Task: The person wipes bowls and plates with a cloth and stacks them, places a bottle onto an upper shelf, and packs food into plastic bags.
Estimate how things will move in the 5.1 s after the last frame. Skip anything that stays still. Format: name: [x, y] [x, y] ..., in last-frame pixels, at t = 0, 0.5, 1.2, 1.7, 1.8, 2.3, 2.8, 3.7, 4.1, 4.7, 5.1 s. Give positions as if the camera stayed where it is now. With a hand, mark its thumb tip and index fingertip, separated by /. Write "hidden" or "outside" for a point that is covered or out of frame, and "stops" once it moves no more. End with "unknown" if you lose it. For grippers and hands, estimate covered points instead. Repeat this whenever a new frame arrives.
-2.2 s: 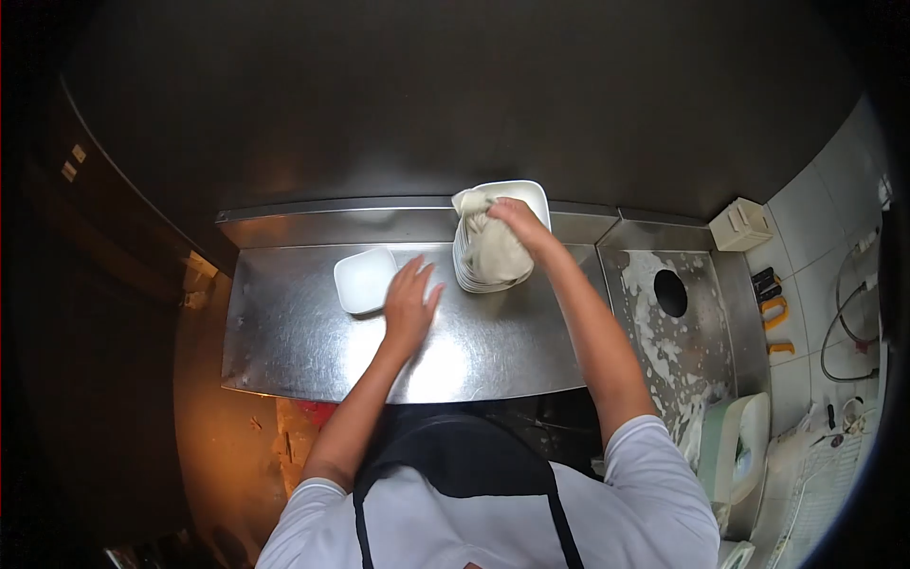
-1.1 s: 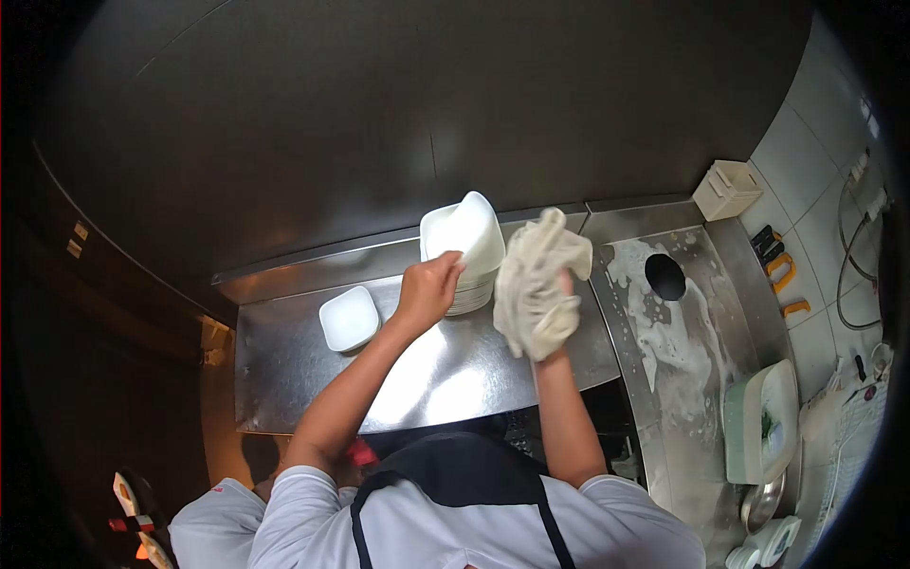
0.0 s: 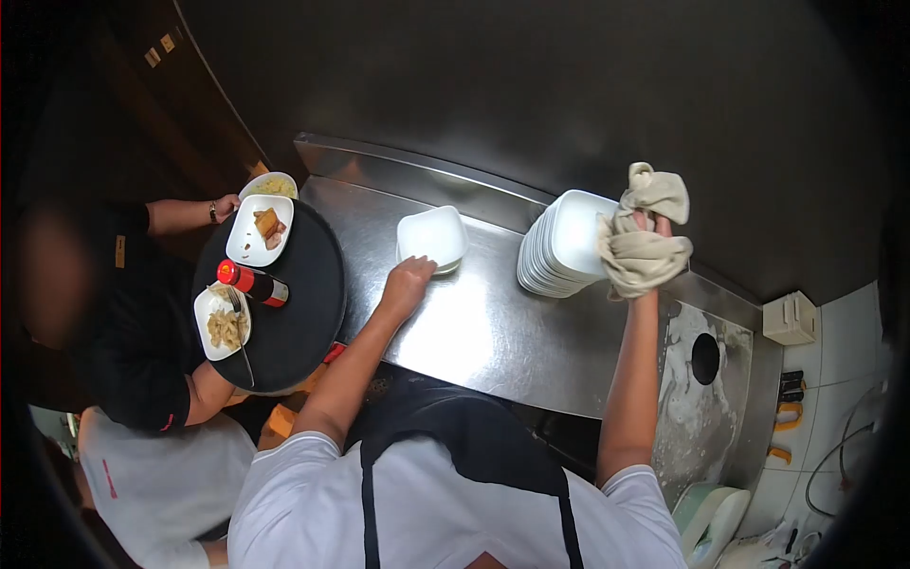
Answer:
beige wiping cloth: [644, 239] [572, 216] [571, 219] [579, 222] [564, 221] [597, 170] [531, 144] hidden hidden hidden hidden
white square bowl: [431, 236] [437, 225] [442, 202] stops
white square bowl: [587, 233] [587, 233] [587, 227] [570, 208] [562, 197] [534, 145] [534, 145] hidden hidden hidden hidden
sauce bottle with red label: [255, 283] [255, 283] [255, 283] [255, 283] [255, 283] [255, 283] [265, 259] [265, 473] [265, 567] outside outside
left hand: [423, 276]/[432, 266] [418, 245]/[411, 224] [564, 276]/[561, 231] [567, 251]/[545, 192] [558, 238]/[533, 177] [468, 201]/[443, 141] [270, 239]/[264, 247] [229, 468]/[246, 482] outside/[220, 563] outside outside
right hand: [638, 215]/[647, 195] [573, 221]/[585, 200] [577, 231]/[577, 211] [597, 221]/[588, 203] [580, 219]/[572, 199] [614, 133]/[613, 120] [548, 130]/[554, 109] [326, 488]/[309, 483] [273, 565]/[276, 559] outside outside

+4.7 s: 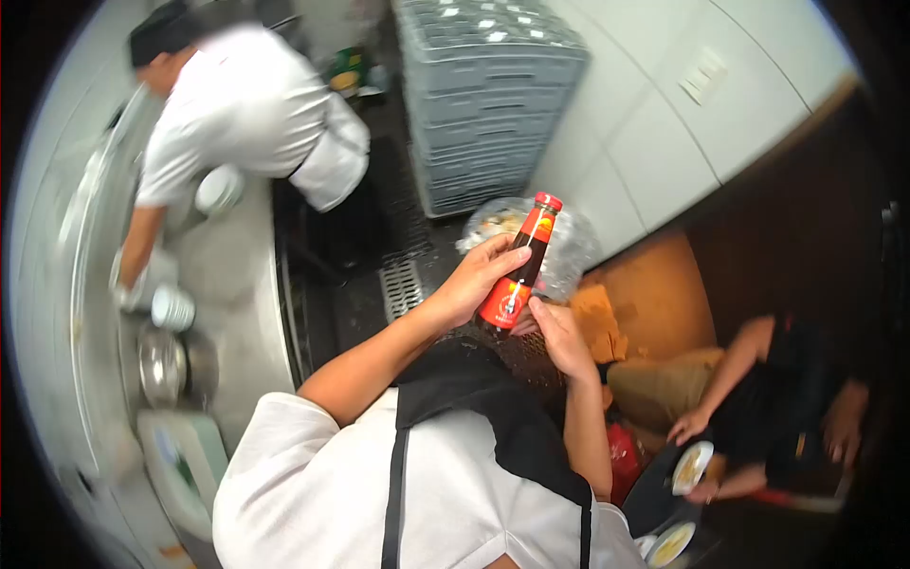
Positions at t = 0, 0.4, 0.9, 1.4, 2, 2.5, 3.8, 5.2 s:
sauce bottle with red label: [520, 266] [426, 319] [401, 288] [478, 247] [420, 103] [383, 90] hidden outside
left hand: [525, 247]/[534, 248] [436, 308]/[442, 306] [390, 290]/[382, 285] [354, 168]/[354, 166] [333, 72]/[323, 68] [343, 70]/[331, 66] [359, 76]/[361, 75] [366, 63]/[361, 63]
right hand: [535, 300]/[510, 312] [459, 298]/[432, 267] [419, 302]/[421, 281] [466, 265]/[480, 275] [412, 109]/[425, 116] [377, 84]/[382, 92] [397, 229]/[393, 237] outside

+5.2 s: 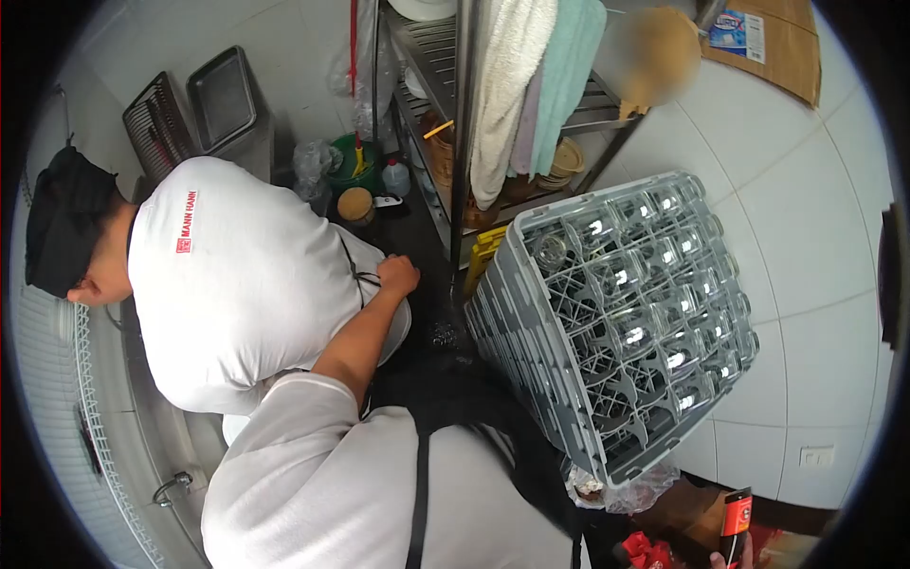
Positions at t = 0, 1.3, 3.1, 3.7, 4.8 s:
sauce bottle with red label: [735, 523] [551, 103] outside hidden hidden
left hand: [413, 272]/[402, 265] [398, 277]/[395, 277] [360, 24]/[362, 24] outside outside
right hand: [718, 554]/[743, 534] [569, 122]/[572, 65] outside unknown

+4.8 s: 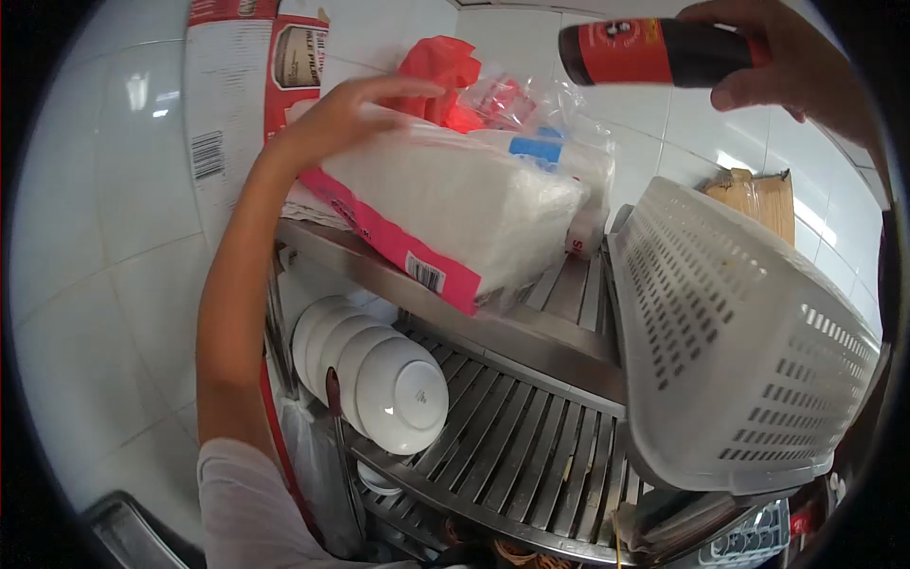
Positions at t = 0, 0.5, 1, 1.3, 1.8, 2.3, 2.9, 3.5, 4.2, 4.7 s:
sauce bottle with red label: [664, 53] [706, 49] [830, 89] hidden [508, 45] [441, 96] [425, 129] [439, 151] [437, 148] hidden
pink and white napkin pack: [444, 211] [452, 109] [566, 115] [603, 121] [577, 116] stops
red plastic bag: [435, 81] [435, 81] [435, 81] [435, 81] [421, 93] [428, 99] [418, 92] [415, 109] [440, 78] hidden
left hand: [425, 135]/[437, 100] [413, 42]/[412, 42] unknown
right hand: [719, 114]/[700, 41] [733, 71]/[737, 37] unknown

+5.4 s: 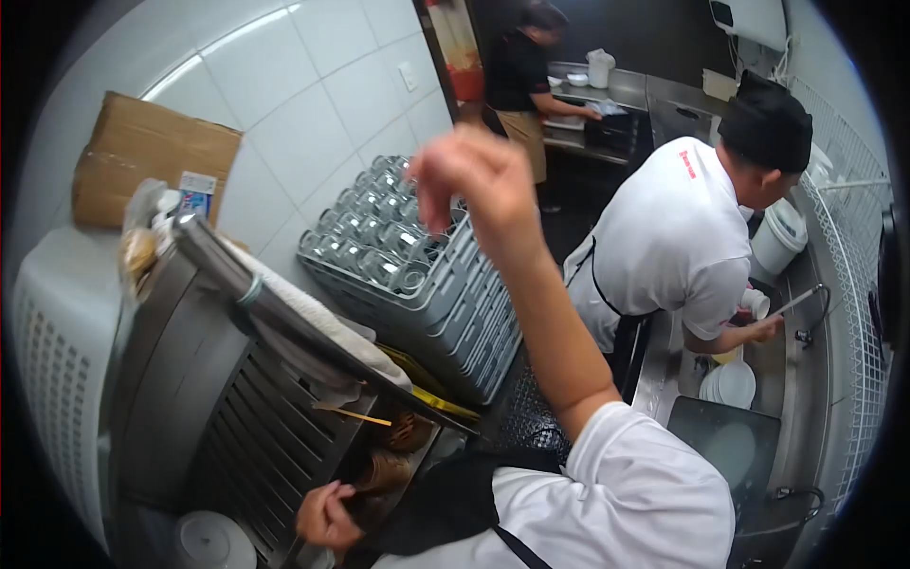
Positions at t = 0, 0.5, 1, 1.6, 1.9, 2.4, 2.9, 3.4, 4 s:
left hand: [325, 497]/[329, 489] [432, 405]/[441, 412] [535, 355]/[529, 374] [581, 284]/[570, 303] [591, 258]/[580, 275] [602, 231]/[590, 245] [597, 202]/[588, 218] [575, 175]/[569, 183] [592, 150]/[589, 153]
right hand: [417, 154]/[397, 180] [528, 373]/[531, 372] [560, 288]/[563, 284] [596, 191]/[600, 186] [602, 188]/[612, 184] [600, 168]/[615, 170] [613, 163]/[623, 170] [615, 176]/[616, 182] [632, 167]/[631, 169]

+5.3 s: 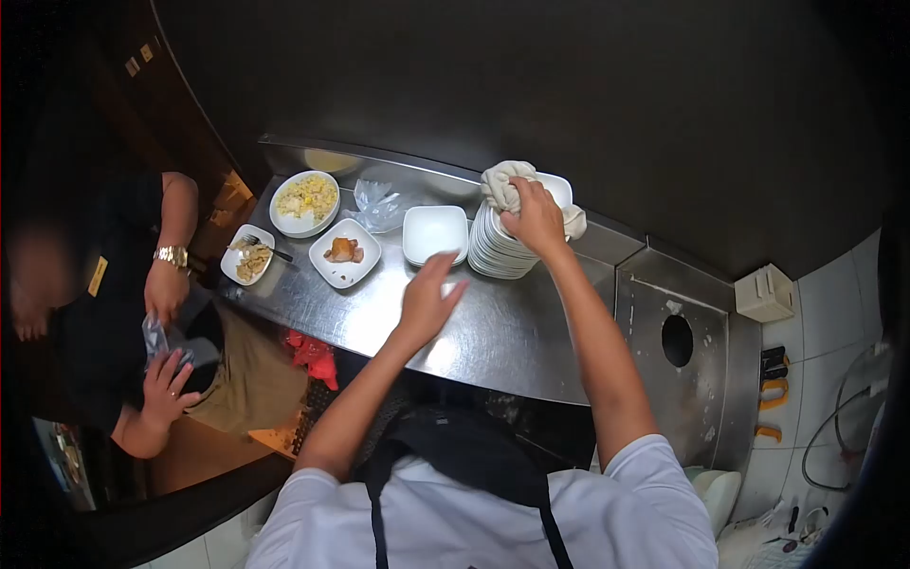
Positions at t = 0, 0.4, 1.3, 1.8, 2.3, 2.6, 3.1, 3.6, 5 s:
beige wiping cloth: [516, 189] [542, 171] [516, 189] [521, 197] [621, 201] [623, 341] [584, 381] [610, 313] [524, 346]
white square bowl: [540, 201] [534, 210] [524, 208] [525, 219] [524, 214] [530, 211] [527, 217] [544, 208] [496, 292]
left hand: [463, 285]/[454, 258] [525, 249]/[509, 219] [519, 245]/[476, 184] [523, 250]/[480, 185] [530, 249]/[529, 217] [531, 251]/[532, 249] [522, 255]/[522, 251] [553, 260]/[538, 247] [505, 340]/[517, 314]
right hand: [507, 212]/[515, 174] [562, 191]/[555, 167] [522, 219]/[517, 200] [543, 220]/[534, 198] [653, 219]/[640, 202] [626, 330]/[630, 304] [583, 375]/[565, 352] [602, 310]/[592, 281] [518, 304]/[498, 292]

